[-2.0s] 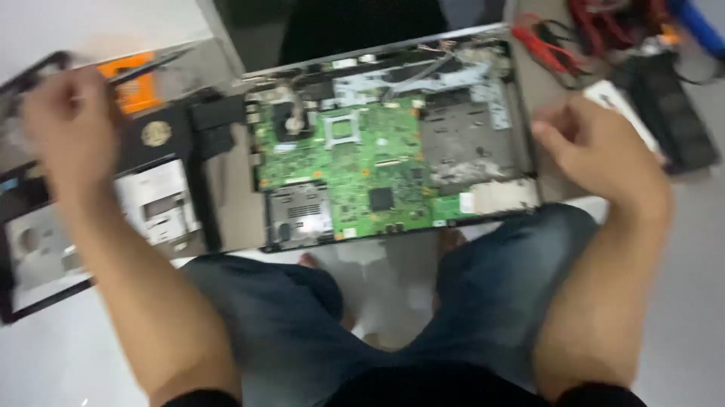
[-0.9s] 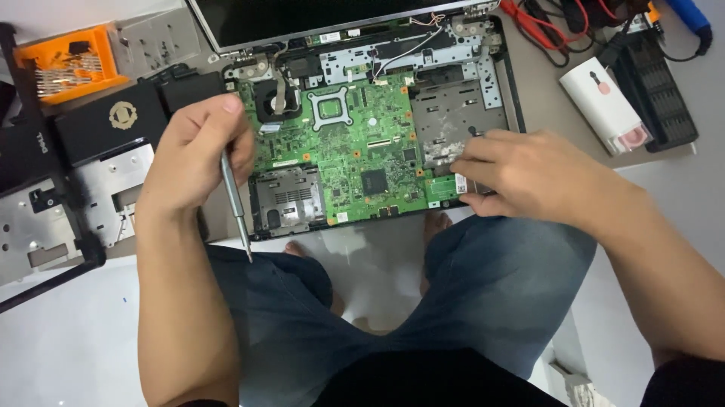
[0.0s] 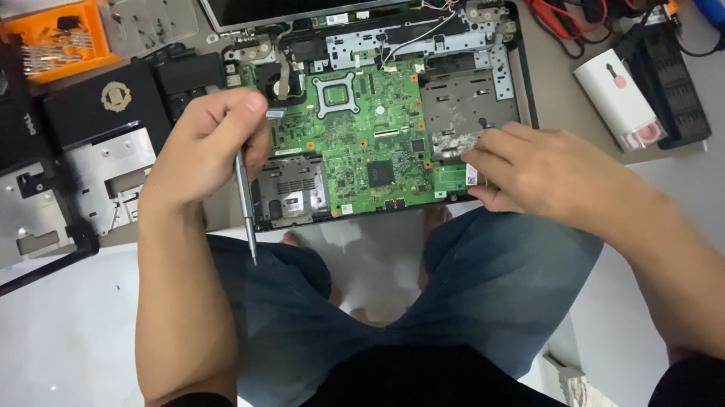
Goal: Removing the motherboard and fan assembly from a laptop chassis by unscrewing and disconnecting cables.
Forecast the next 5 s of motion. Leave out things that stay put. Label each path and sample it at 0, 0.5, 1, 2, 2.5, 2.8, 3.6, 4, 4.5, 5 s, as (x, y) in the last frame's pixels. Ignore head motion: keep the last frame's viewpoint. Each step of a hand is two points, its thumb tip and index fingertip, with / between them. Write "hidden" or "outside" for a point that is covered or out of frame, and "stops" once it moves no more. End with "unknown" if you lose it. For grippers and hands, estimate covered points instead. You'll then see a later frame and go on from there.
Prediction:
silver precision screwdriver: (245, 201) (250, 211) (324, 208) (65, 259) (82, 239) (96, 216) (121, 218) (229, 230) (240, 240) (247, 225)
small green board with metal card slot: (473, 176) (497, 170) (449, 171) (87, 145) (104, 141) (104, 135) (101, 128) (88, 135) stops
green laptop motherboard with fan: (351, 136) (351, 136) (351, 136) (351, 136) (351, 136) (351, 136) (351, 136) (334, 154) (337, 151) (343, 148)
left hand: (256, 101)/(257, 149) (269, 118)/(266, 161) (371, 158)/(378, 129) (39, 179)/(59, 190) (60, 171)/(75, 181) (73, 165)/(84, 188) (68, 136)/(59, 151) (253, 175)/(232, 134) (264, 168)/(246, 162) (264, 158)/(246, 162)
right hand: (482, 185)/(474, 153) (506, 149)/(469, 157) (452, 141)/(419, 178) (505, 63)/(507, 42) (497, 74)/(493, 64) (472, 99)/(473, 97) (440, 138)/(445, 149) (431, 146)/(436, 159) (425, 139)/(438, 161) (427, 134)/(432, 149)

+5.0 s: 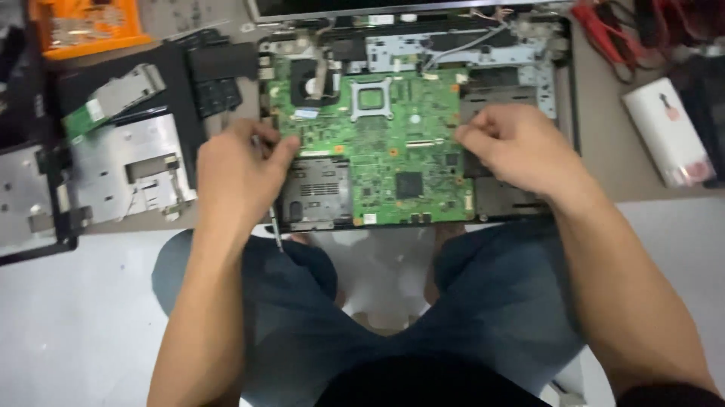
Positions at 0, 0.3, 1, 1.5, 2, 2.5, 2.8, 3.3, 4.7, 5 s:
green laptop motherboard with fan: (385, 142) (383, 145) (396, 142) (403, 146) (399, 148) (400, 148) (405, 148) (409, 151) (418, 152) (418, 152)
left hand: (294, 144)/(274, 147) (285, 140)/(266, 151) (520, 140)/(506, 156) (540, 150)/(527, 158) (539, 166)/(522, 172) (570, 193)/(545, 188) (525, 215)/(526, 197) (490, 223)/(481, 221) (483, 226)/(465, 233) (506, 224)/(497, 216)
right hand: (469, 132)/(470, 147) (465, 136)/(466, 149) (477, 150)/(478, 158) (478, 159)/(479, 161) (474, 168)/(469, 156) (474, 173)/(465, 158) (474, 173)/(463, 153) (454, 158)/(459, 146) (511, 84)/(525, 114) (514, 80)/(528, 106)

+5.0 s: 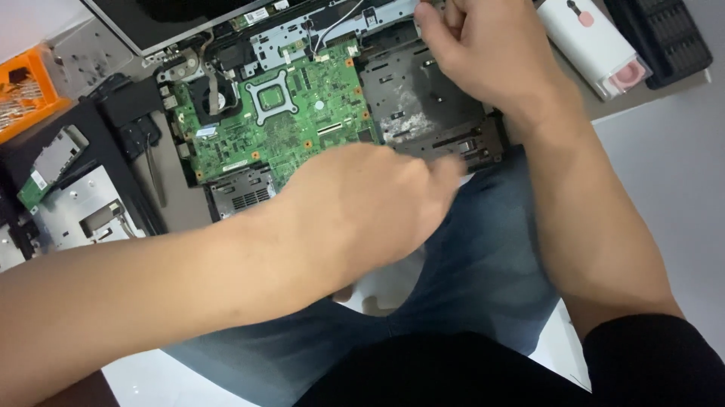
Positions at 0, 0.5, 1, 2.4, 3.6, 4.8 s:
silver precision screwdriver: hidden hidden hidden hidden (5, 50) (64, 73)
left hand: (422, 190)/(414, 182) (403, 197)/(387, 208) (440, 154)/(429, 151) (379, 188)/(361, 185) outside/(3, 71) (86, 89)/(87, 114)
right hand: (428, 14)/(454, 41) (423, 27)/(415, 16) (415, 26)/(413, 25) (422, 27)/(423, 22) outside (372, 53)/(400, 66)

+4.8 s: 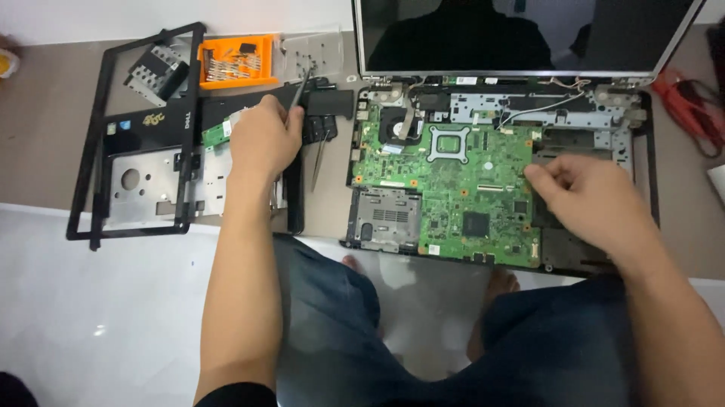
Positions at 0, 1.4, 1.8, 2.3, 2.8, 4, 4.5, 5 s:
silver precision screwdriver: (297, 98) (305, 117) stops
left hand: (295, 111)/(280, 126) (365, 141)/(341, 150) (361, 158)/(347, 180) (359, 158)/(350, 170) (356, 162)/(347, 175) (360, 173)/(349, 175) (359, 168)/(351, 171) (361, 168)/(354, 178)
right hand: (535, 175)/(546, 190) (539, 156)/(547, 187) (533, 169)/(535, 189) (540, 165)/(535, 191) (534, 168)/(534, 195) stops

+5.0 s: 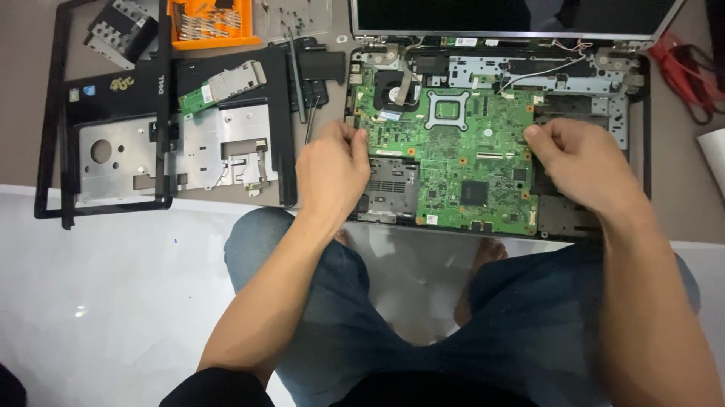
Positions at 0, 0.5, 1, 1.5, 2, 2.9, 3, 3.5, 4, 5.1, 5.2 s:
left hand: (359, 135)/(351, 145) (359, 137)/(349, 143) (364, 137)/(351, 144) (364, 139)/(350, 143) (451, 238)/(459, 218) (447, 243)/(458, 224) (445, 242)/(458, 224) (443, 239)/(452, 229) (444, 218)/(437, 192) (421, 175)/(409, 183) (420, 176)/(408, 183)
right hand: (534, 134)/(538, 160) (536, 136)/(537, 158) (534, 135)/(538, 156) (535, 134)/(543, 147) (524, 129)/(536, 148) (521, 122)/(535, 155) (523, 122)/(537, 154) (525, 121)/(534, 150) stops

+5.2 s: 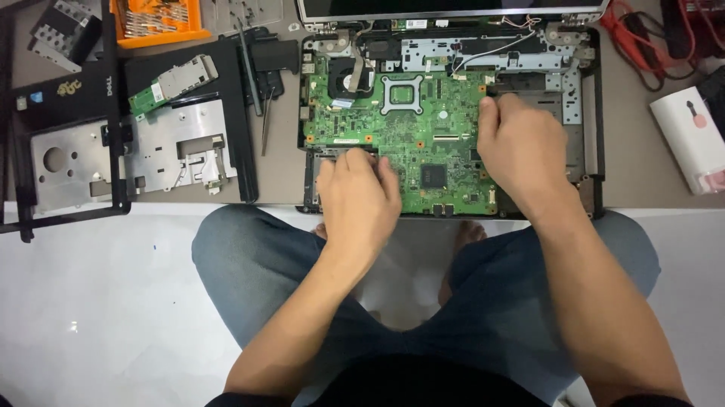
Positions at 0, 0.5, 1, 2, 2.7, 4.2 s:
left hand: (384, 162)/(374, 171) (382, 161)/(373, 170) (384, 162)/(371, 166) (351, 145)/(335, 110) (347, 157)/(346, 98) (344, 120)/(330, 105)
right hand: (492, 97)/(498, 131) (496, 94)/(499, 130) (497, 95)/(505, 133) (497, 98)/(509, 117) (490, 105)/(502, 124) (489, 117)/(509, 135)

